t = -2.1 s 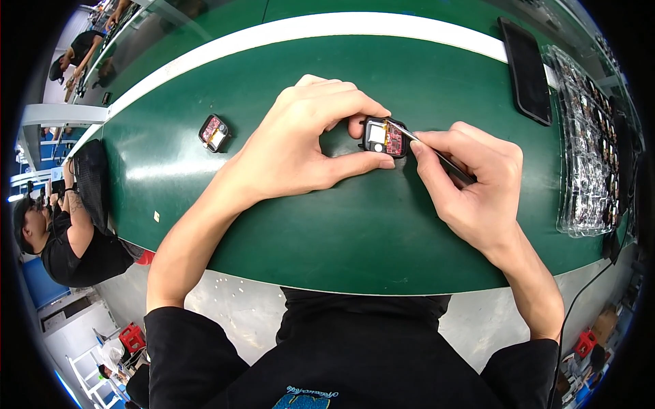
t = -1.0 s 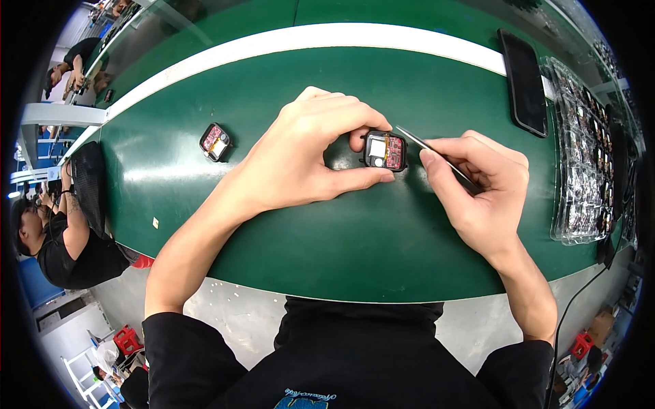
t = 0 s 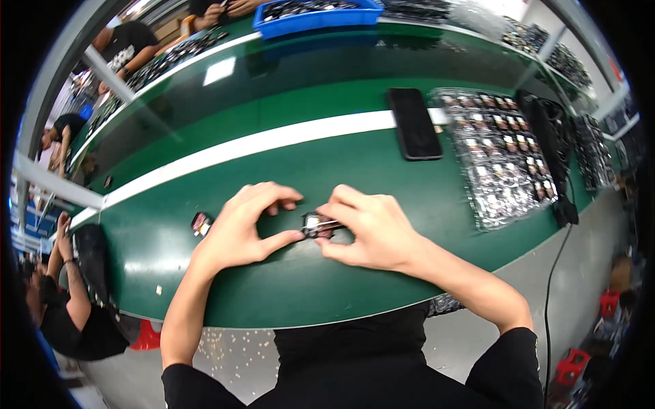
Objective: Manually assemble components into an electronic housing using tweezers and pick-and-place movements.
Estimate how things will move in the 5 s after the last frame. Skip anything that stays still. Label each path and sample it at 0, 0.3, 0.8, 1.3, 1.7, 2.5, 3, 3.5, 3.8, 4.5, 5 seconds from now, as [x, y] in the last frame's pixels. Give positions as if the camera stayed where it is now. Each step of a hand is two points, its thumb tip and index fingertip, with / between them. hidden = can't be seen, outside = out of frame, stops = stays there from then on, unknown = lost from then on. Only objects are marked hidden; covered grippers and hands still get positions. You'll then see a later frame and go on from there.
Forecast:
metal tweezers: [333, 224] [473, 196] [529, 174] [341, 186] [341, 212] [340, 215] stops
black smartwatch housing with red circuit board: [317, 225] [457, 190] hidden hidden hidden hidden hidden hidden hidden hidden hidden
black smartwatch housing with red circuit board: [202, 223] [202, 223] [270, 216] [297, 218] [294, 217] stops
left hand: [293, 236]/[292, 198] [204, 223]/[180, 208] [276, 232]/[279, 196] [302, 237]/[301, 200] [299, 241]/[301, 207] [299, 239]/[302, 206] [296, 239]/[301, 206] [296, 237]/[302, 206] stops
right hand: [327, 239]/[329, 216] [455, 206]/[468, 182] [514, 171]/[520, 160] [340, 191]/[331, 178] [341, 213]/[334, 207] [334, 216]/[329, 210] [332, 215]/[328, 210] stops

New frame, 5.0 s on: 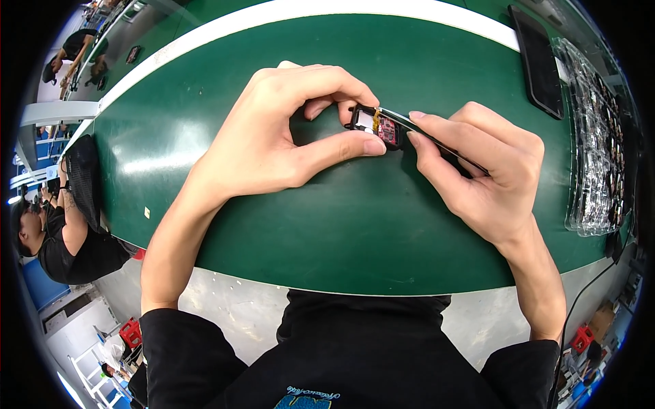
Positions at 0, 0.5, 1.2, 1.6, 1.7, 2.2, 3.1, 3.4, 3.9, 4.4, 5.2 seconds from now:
metal tweezers: [432, 139] [434, 141] [433, 145] [431, 147] [431, 147] [433, 148] [432, 150] [434, 152] [430, 149] [439, 123] [544, 126]
black smartwatch housing with red circuit board: [376, 127] [370, 134] [367, 140] [366, 142] [367, 142] [369, 141] [368, 142] [369, 144] [372, 138] [371, 138] [525, 124]
left hand: [360, 152]/[374, 106] [342, 159]/[368, 112] [347, 167]/[372, 119] [345, 167]/[372, 120] [345, 168]/[372, 121] [347, 168]/[372, 121] [350, 165]/[372, 125] [350, 171]/[377, 122] [355, 171]/[378, 117] [355, 172]/[378, 114] [249, 44]/[242, 19]
right hand: [426, 140]/[423, 122] [424, 140]/[417, 126] [422, 145]/[414, 132] [420, 149]/[414, 136] [420, 149]/[413, 136] [420, 148]/[415, 135] [420, 151]/[413, 138] [427, 151]/[423, 144] [423, 148]/[417, 137] [428, 126]/[428, 115] [518, 149]/[537, 115]

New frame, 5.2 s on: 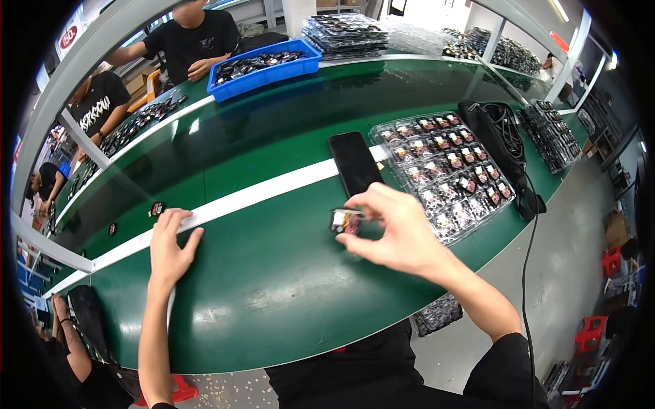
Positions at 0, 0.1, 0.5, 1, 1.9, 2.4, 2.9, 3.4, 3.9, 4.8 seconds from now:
metal tweezers: [360, 213] [428, 171] [503, 203] [396, 204] [299, 245] [298, 248] [298, 249] [296, 249] [298, 252] [297, 256]
black smartwatch housing with red circuit board: [346, 222] [416, 178] [493, 209] hidden hidden hidden hidden hidden hidden hidden
black smartwatch housing with red circuit board: [158, 209] [158, 209] [166, 201] [248, 258] [251, 256] [252, 257] [250, 255] [246, 261] stops
left hand: [197, 231]/[189, 215] [179, 213]/[165, 197] [168, 200]/[164, 186] [274, 280]/[269, 227] [274, 277]/[266, 245] [273, 279]/[268, 246] [271, 273]/[263, 246] [264, 280]/[263, 250] [265, 282]/[264, 253] [266, 282]/[264, 257]
right hand: [348, 239]/[352, 211] [410, 194]/[421, 173] [484, 208]/[496, 200] [396, 216]/[382, 203] [295, 249]/[290, 243] [294, 250]/[289, 247] [295, 251]/[286, 242] [291, 251]/[285, 245] [293, 254]/[287, 250] [293, 257]/[287, 254]

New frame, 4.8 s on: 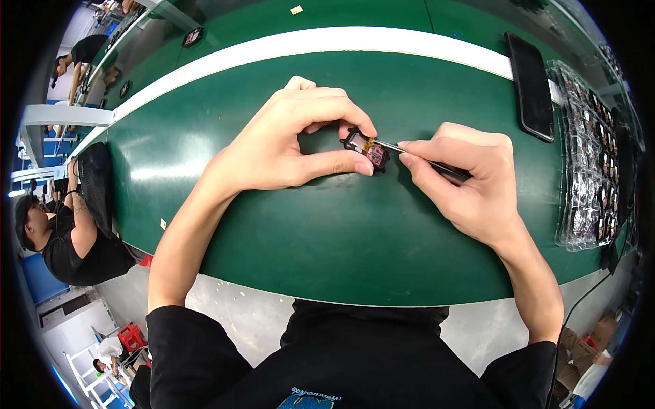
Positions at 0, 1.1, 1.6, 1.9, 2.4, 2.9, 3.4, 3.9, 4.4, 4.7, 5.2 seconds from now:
metal tweezers: [423, 160] [417, 162] [406, 145] [406, 150] [577, 90] [595, 84] [448, 114] [436, 145] [429, 153] [430, 152] [422, 150]
black smartwatch housing with red circuit board: [365, 150] [369, 146] [372, 148] [391, 156] [568, 84] hidden hidden hidden hidden hidden hidden
black smartwatch housing with red circuit board: [192, 37] [192, 37] [192, 37] [192, 37] [192, 37] [255, 22] [372, 128] [375, 138] [378, 146] stops
left hand: [356, 176]/[368, 139] [363, 178]/[379, 130] [362, 186]/[383, 115] [355, 175]/[388, 123] [248, 34]/[231, 14] [266, 36]/[262, 7] [365, 162]/[383, 86] [361, 163]/[374, 116] [366, 173]/[381, 127] stops
right hand: [415, 157]/[410, 150] [412, 161]/[406, 151] [389, 169]/[396, 129] [388, 178]/[400, 135] [560, 91]/[574, 85] [585, 75]/[587, 82] [439, 119]/[430, 99] [431, 145]/[426, 131] [422, 155]/[416, 141] stops

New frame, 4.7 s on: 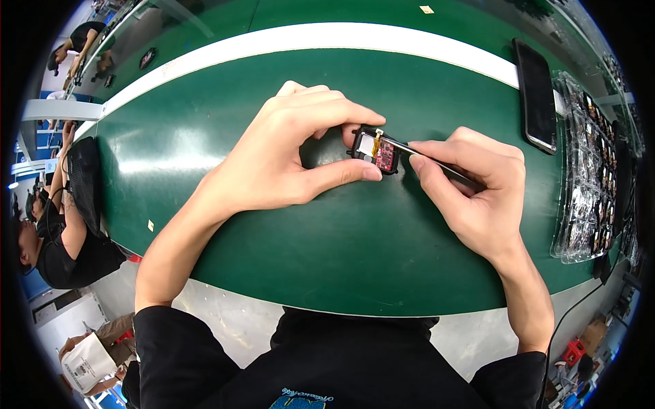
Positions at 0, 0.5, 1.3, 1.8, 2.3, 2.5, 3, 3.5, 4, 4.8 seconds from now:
metal tweezers: [431, 161] [423, 158] [432, 165] [429, 168] [431, 170] [430, 171] [422, 181] [429, 155] [418, 166] [605, 161]
black smartwatch housing with red circuit board: [376, 150] [378, 150] [372, 158] [369, 161] [368, 163] [368, 164] [366, 163] [375, 155] [392, 174] [597, 148]
black smartwatch housing with red circuit board: [148, 57] [148, 57] [148, 57] [148, 57] [148, 57] [148, 57] [148, 57] [148, 57] [148, 57] [223, 29]
left hand: [361, 176]/[379, 128] [364, 177]/[375, 130] [351, 186]/[371, 140] [353, 187]/[371, 143] [356, 189]/[371, 150] [356, 189]/[371, 149] [351, 187]/[368, 148] [363, 184]/[380, 139] [364, 199]/[396, 140] [235, 30]/[223, 14]
right hand: [423, 162]/[418, 147] [421, 161]/[416, 143] [423, 166]/[417, 150] [423, 168]/[415, 156] [422, 171]/[414, 157] [424, 171]/[417, 159] [418, 181]/[411, 168] [422, 159]/[423, 141] [396, 198]/[407, 158] [595, 151]/[604, 153]

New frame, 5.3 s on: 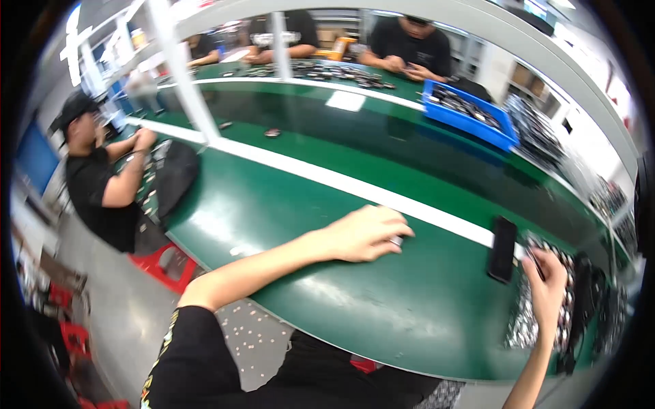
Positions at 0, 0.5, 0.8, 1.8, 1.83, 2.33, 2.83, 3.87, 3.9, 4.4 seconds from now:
metal tweezers: [535, 262] [452, 254] [465, 254] [430, 284] stops
black smartwatch housing with red circuit board: [396, 240] [395, 258] [400, 266] [411, 267] [411, 266] [413, 264] [409, 267] stops
left hand: [397, 251]/[409, 233] [402, 279]/[417, 252] [401, 289]/[414, 264] [392, 289]/[410, 266] [393, 289]/[411, 266] [396, 287]/[409, 264] [386, 288]/[405, 265] stops
right hand: [527, 263]/[534, 255] [447, 265]/[447, 259] [452, 264]/[454, 256] [424, 283]/[425, 277] [424, 283]/[424, 277] [425, 284]/[426, 271] [426, 284]/[425, 275] stops

